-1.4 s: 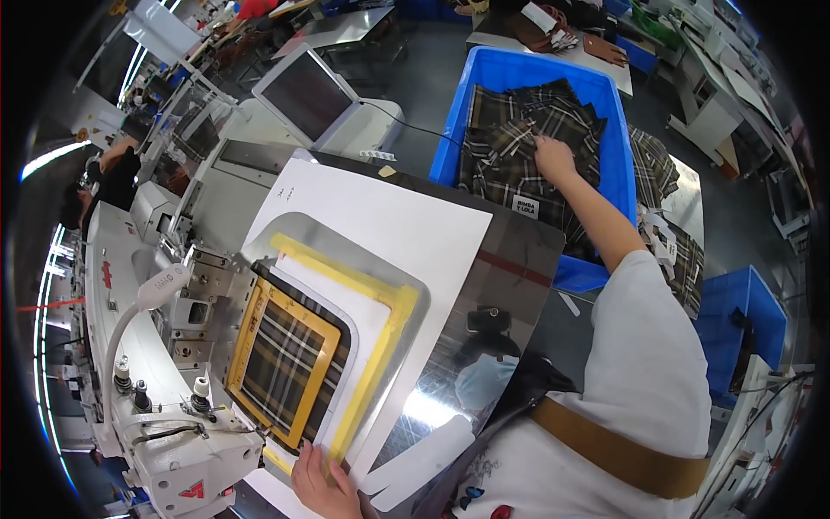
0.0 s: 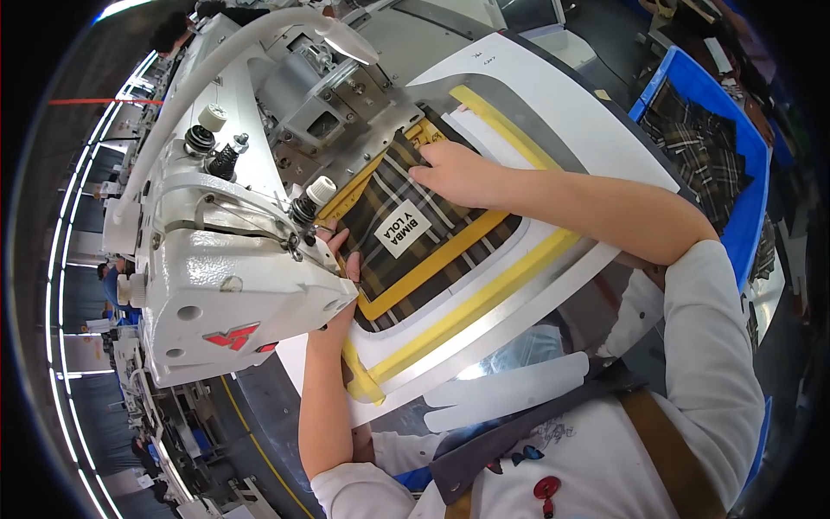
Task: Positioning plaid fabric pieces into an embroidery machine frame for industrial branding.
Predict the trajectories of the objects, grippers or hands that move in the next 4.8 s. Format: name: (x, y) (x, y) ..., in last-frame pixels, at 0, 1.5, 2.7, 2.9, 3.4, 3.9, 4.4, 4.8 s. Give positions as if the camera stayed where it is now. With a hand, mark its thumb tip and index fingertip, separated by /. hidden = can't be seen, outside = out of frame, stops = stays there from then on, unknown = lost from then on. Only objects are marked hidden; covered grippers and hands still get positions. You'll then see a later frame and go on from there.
plaid fabric piece with BIMBA Y LOLA label: (405, 218) (419, 199) (415, 221) (421, 223) (408, 229) (424, 218) (417, 227) (415, 225)
plaid fabric backing panel: (447, 266) (447, 266) (476, 284) (485, 285) (492, 304) (497, 299) (502, 302) (497, 307)
left hand: (346, 255)/(338, 227) (350, 239)/(353, 228) (341, 255)/(345, 243) (343, 257)/(344, 240) (332, 262)/(319, 250) (404, 268)/(393, 231) (396, 274)/(385, 240) (386, 277)/(380, 244)
right hand: (408, 172)/(419, 176) (422, 292)/(395, 276) (393, 250)/(373, 232) (397, 246)/(373, 225) (402, 246)/(377, 220) (470, 187)/(451, 160) (472, 184)/(449, 156) (468, 189)/(446, 159)

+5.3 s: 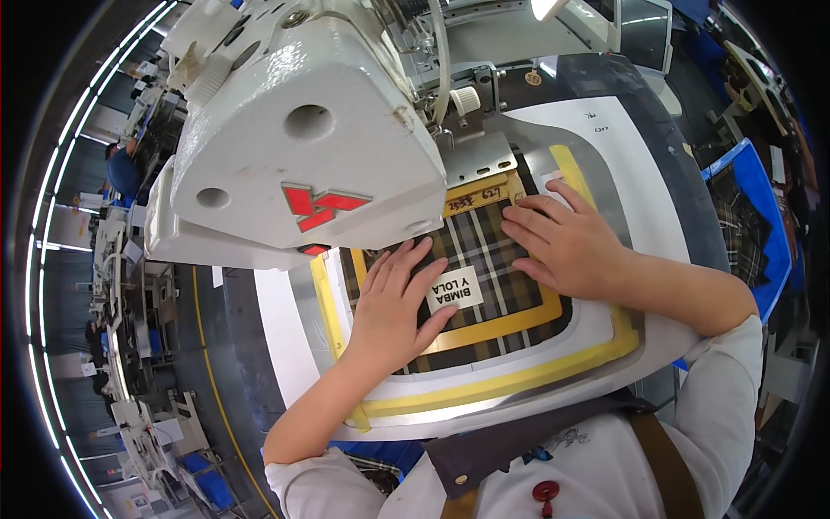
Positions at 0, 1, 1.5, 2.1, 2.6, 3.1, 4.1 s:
plaid fabric piece with BIMBA Y LOLA label: (456, 270) (442, 272) (434, 271) (438, 263) (429, 275) (413, 289) (430, 253)
plaid fabric backing panel: (482, 350) (479, 341) (484, 336) (451, 329) (439, 328) (441, 320) (443, 290)
left hand: (446, 307)/(441, 261) (500, 291)/(489, 237) (494, 298)/(498, 264) (499, 332)/(502, 296) (496, 327)/(495, 291) (488, 320)/(472, 280) (506, 408)/(537, 388)
right hand: (522, 263)/(509, 224) (520, 265)/(506, 234) (537, 315)/(523, 297) (534, 321)/(524, 293) (528, 310)/(515, 291) (523, 296)/(514, 281) (532, 238)/(524, 235)

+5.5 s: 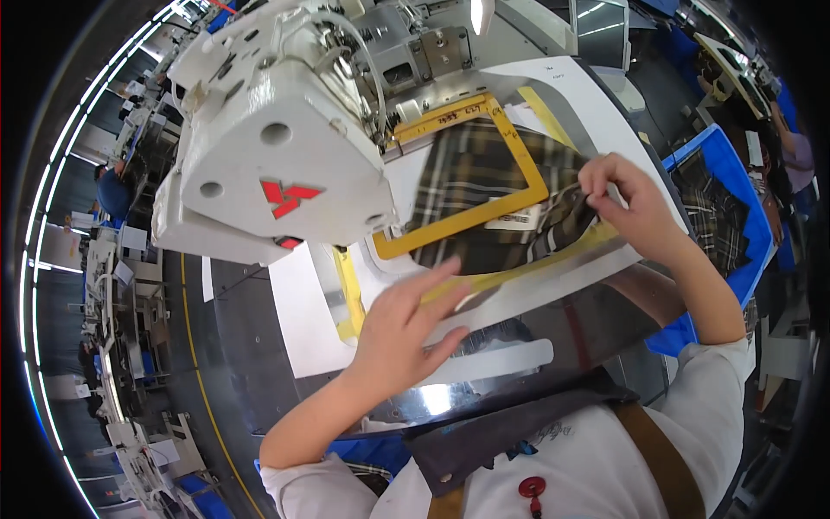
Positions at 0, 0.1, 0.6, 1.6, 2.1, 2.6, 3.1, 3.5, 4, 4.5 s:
plaid fabric piece with BIMBA Y LOLA label: (503, 201) (505, 278) (241, 498) hidden hidden hidden hidden hidden (309, 509) (309, 509)
plaid fabric backing panel: (473, 188) (492, 262) (241, 498) hidden hidden hidden hidden hidden (314, 514) (314, 514)
white reinforcement strip: (486, 361) (486, 361) (453, 349) (469, 298) (438, 215) (458, 206) (475, 193) (457, 201) hidden hidden
left hand: (467, 325)/(480, 294) (487, 296)/(495, 247) (265, 516)/(253, 507) (463, 311)/(443, 313) (464, 282)/(448, 234) (474, 279)/(452, 229) (465, 277)/(448, 226) (522, 357)/(535, 320) (258, 437)/(257, 433) (329, 385)/(323, 385)
right hand: (583, 205)/(587, 201) (554, 256)/(563, 257) (519, 356)/(511, 350) (486, 308)/(483, 287) (443, 215)/(463, 209) (487, 203)/(507, 188) (518, 168)/(534, 151) (500, 204)/(490, 191) (552, 362)/(516, 353) (560, 338)/(538, 333)

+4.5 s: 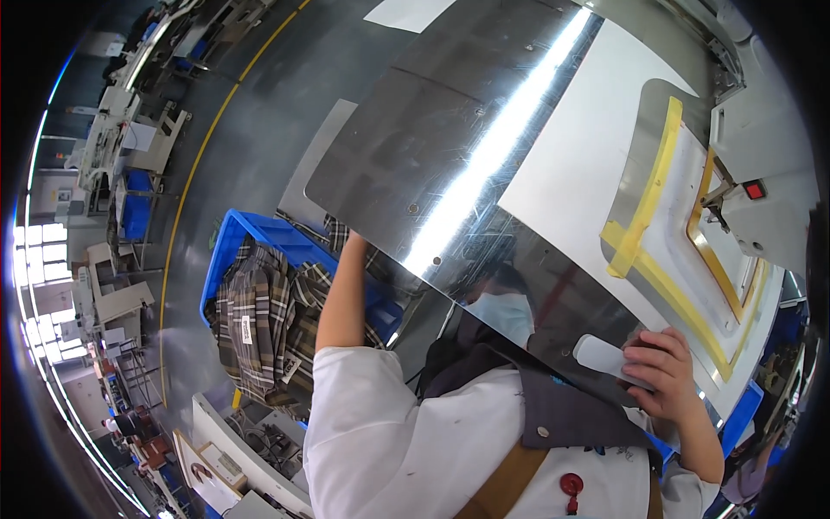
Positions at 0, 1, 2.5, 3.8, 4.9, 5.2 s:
plaid fabric backing panel: (344, 236) (350, 228) (525, 233) (585, 237) (657, 211) (659, 204)
left hand: (358, 194)/(351, 190) (386, 208)/(377, 206) (578, 169)/(577, 133) (553, 143)/(539, 111) (567, 99)/(570, 83) (555, 102)/(556, 89)
right hand: (627, 388)/(627, 370) (632, 379)/(630, 365) (621, 263)/(607, 231) (655, 295)/(658, 290) (746, 222)/(746, 218) (757, 239)/(759, 236)

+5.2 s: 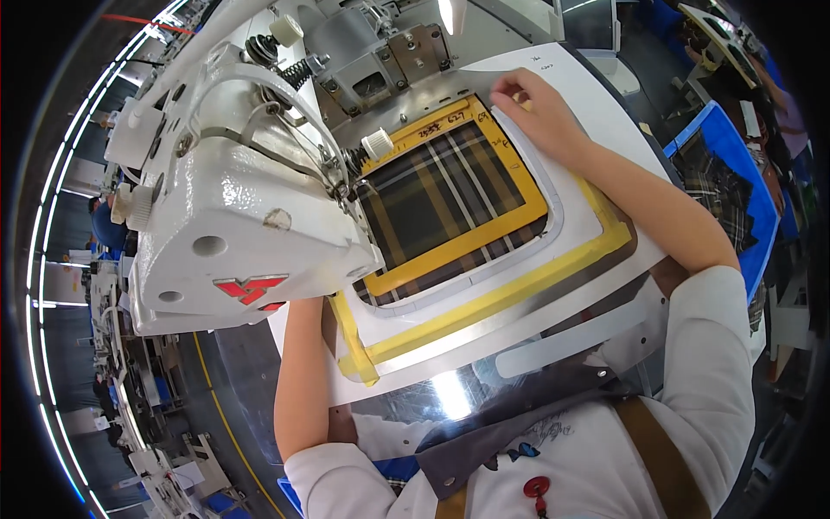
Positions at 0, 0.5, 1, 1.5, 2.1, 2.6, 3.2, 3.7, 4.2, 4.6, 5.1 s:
plaid fabric backing panel: (444, 205) (457, 201) (453, 203) (459, 198) (412, 291) stops
plaid fabric piece with BIMBA Y LOLA label: hidden hidden hidden (726, 221) (698, 217) (689, 270) (528, 236) (509, 200) (455, 196) (456, 187) (460, 186)
left hand: (326, 252)/(320, 242) (437, 344)/(421, 297) (436, 350)/(423, 308) (503, 386)/(532, 352) (419, 408)/(420, 388) (544, 313)/(543, 221) (482, 216)/(481, 205) (374, 301)/(374, 285) (379, 224)/(380, 199) (378, 233)/(379, 209) (381, 229)/(381, 219)
right hand: (508, 106)/(509, 97) (552, 290)/(543, 257) (550, 290)/(549, 253) (535, 283)/(539, 251) (699, 222)/(703, 219) (676, 265)/(682, 254) (563, 205)/(533, 185) (521, 155)/(525, 164) (467, 165)/(470, 153) (430, 289)/(411, 272) (436, 284)/(420, 267)

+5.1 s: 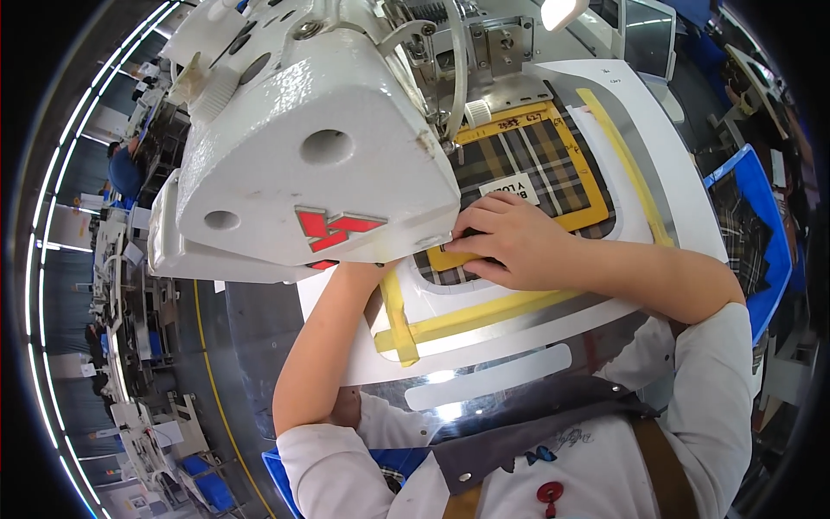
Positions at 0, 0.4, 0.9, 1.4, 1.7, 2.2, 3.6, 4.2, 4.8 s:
plaid fabric backing panel: (451, 274) (451, 274) (456, 261) (452, 268) (499, 262) (508, 262) (530, 259) (531, 262) (552, 252)
plaid fabric piece with BIMBA Y LOLA label: (512, 175) (513, 172) (513, 166) (511, 171) (507, 179) (490, 186) (503, 188) (500, 200) (514, 194)
left hand: (416, 210)/(416, 199) (415, 210)/(416, 194) (409, 183)/(417, 171) (416, 194)/(416, 170) (409, 196)/(412, 188) (393, 202)/(391, 188) (459, 249)/(463, 213) (448, 257)/(449, 221) (514, 237)/(510, 194)
right hand: (471, 271)/(457, 252) (476, 264)/(462, 246) (471, 253)/(462, 236) (476, 261)/(463, 243) (474, 245)/(461, 226) (456, 223)/(441, 195) (566, 181)/(554, 151) (550, 200)/(542, 167) (551, 204)/(539, 174)

